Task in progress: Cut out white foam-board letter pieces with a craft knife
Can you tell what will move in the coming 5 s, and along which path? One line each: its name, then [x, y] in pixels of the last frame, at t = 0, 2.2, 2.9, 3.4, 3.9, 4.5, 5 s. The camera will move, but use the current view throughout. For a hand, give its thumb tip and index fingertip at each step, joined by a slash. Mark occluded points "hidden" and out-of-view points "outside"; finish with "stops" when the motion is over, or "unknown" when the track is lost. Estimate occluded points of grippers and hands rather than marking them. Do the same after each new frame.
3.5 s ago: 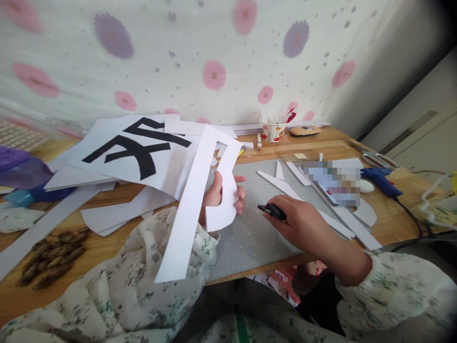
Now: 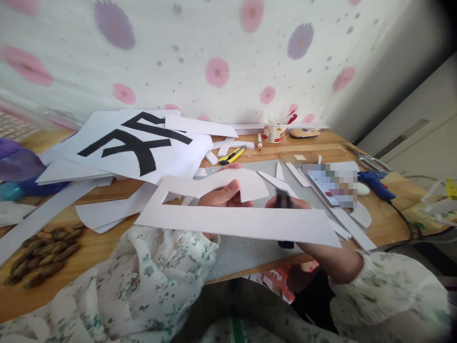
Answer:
white foam-board 阝-shaped cutout: [232, 219] [221, 227] [247, 214] [287, 203] [324, 190] [322, 186] [323, 184]
black craft knife: [284, 210] [296, 199] [334, 206] [372, 208] [399, 215] [388, 208] [395, 203]
left hand: [244, 179]/[241, 166] [271, 230]/[252, 233] [261, 224]/[260, 214] outside/[286, 290] [272, 314]/[265, 240] [253, 235]/[244, 200] [299, 256]/[287, 216]
right hand: [269, 216]/[271, 214] [272, 204]/[276, 208] [312, 200]/[314, 197] [351, 193]/[348, 192] [385, 187]/[388, 183] [379, 182]/[382, 178] [378, 179]/[381, 175]

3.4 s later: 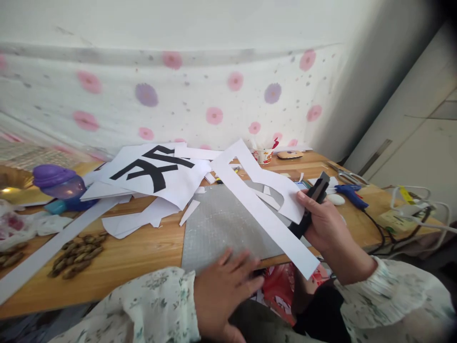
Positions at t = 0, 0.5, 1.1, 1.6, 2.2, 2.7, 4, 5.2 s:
white foam-board 阝-shaped cutout: [258, 205] [290, 196] [289, 194] [289, 192] [292, 193] [277, 199] [223, 219] [209, 234]
black craft knife: [311, 203] [339, 210] [332, 206] [335, 202] [335, 205] [324, 204] [267, 222] [253, 226]
left hand: outside/[267, 282] [254, 302]/[252, 243] [242, 239]/[237, 210] [274, 249]/[269, 221] [297, 302]/[301, 251] [240, 240]/[236, 214] [221, 195]/[223, 197] [230, 206]/[226, 213]
right hand: [295, 193]/[299, 195] [326, 190]/[329, 188] [323, 187]/[325, 184] [323, 185]/[324, 182] [325, 185]/[322, 183] [310, 191]/[315, 189] [251, 220]/[260, 225] [235, 223]/[241, 224]

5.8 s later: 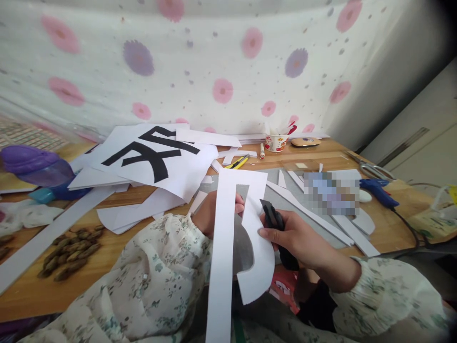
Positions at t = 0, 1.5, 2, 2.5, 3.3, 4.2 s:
white foam-board 阝-shaped cutout: [224, 243] [212, 246] [212, 247] [217, 245] [226, 234] [249, 219]
black craft knife: [278, 232] [265, 236] [267, 235] [272, 235] [279, 228] [277, 183]
left hand: [244, 207]/[242, 210] [236, 191]/[232, 194] unknown
right hand: [256, 231]/[263, 230] [244, 239]/[252, 238] [245, 239]/[253, 237] [251, 235]/[259, 234] [258, 224]/[264, 224] [271, 189]/[274, 189]

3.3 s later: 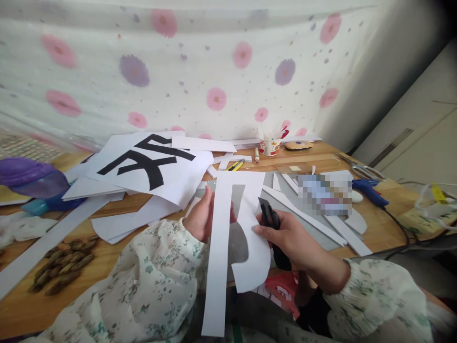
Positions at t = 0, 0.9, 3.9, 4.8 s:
white foam-board 阝-shaped cutout: [221, 238] [245, 221] stops
black craft knife: [273, 231] [278, 190] [274, 188] [281, 194]
left hand: [217, 185]/[231, 200] [246, 263]/[243, 239] [173, 223]/[175, 220] unknown
right hand: [252, 228]/[258, 228] [266, 192]/[269, 192] [276, 197]/[276, 189] [276, 196]/[275, 190]

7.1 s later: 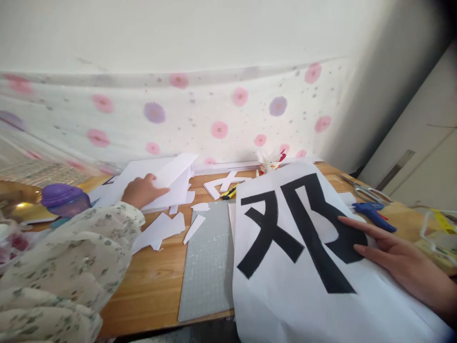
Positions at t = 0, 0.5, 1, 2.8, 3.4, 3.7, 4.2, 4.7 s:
paper sheet printed with black 邓 character: [303, 243] [317, 241] hidden [159, 175] [143, 198] stops
long white foam-board strip: [236, 167] [236, 167] [236, 167] [236, 167] [236, 167] [228, 167] [232, 149] [258, 106]
wide tapered white foam-board offcut: [174, 171] [166, 179] [173, 184] hidden hidden hidden hidden hidden
left hand: [171, 188]/[155, 179] [164, 194]/[146, 187] [181, 200]/[175, 194] [146, 190]/[144, 180] [198, 221]/[202, 212] unknown
right hand: [350, 243]/[340, 219] [356, 238]/[350, 213] unknown

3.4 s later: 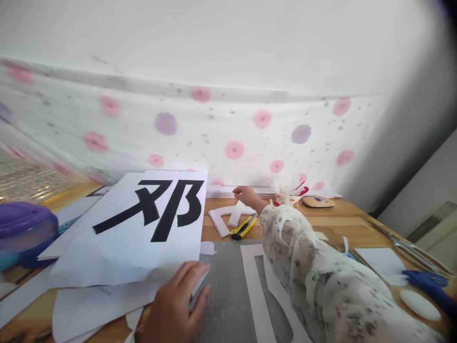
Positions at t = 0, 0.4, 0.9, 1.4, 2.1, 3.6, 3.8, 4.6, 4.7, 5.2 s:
long white foam-board strip: [228, 191] [238, 191] [246, 172] [285, 132] [390, 112] outside outside outside outside [238, 338]
right hand: [229, 200]/[228, 197] [242, 195]/[242, 190] [246, 180]/[246, 174] [281, 135]/[281, 137] [438, 103]/[422, 105] [427, 214]/[347, 179] [269, 342]/[233, 320] [299, 319]/[286, 293] [285, 335]/[269, 301] outside/[241, 323]

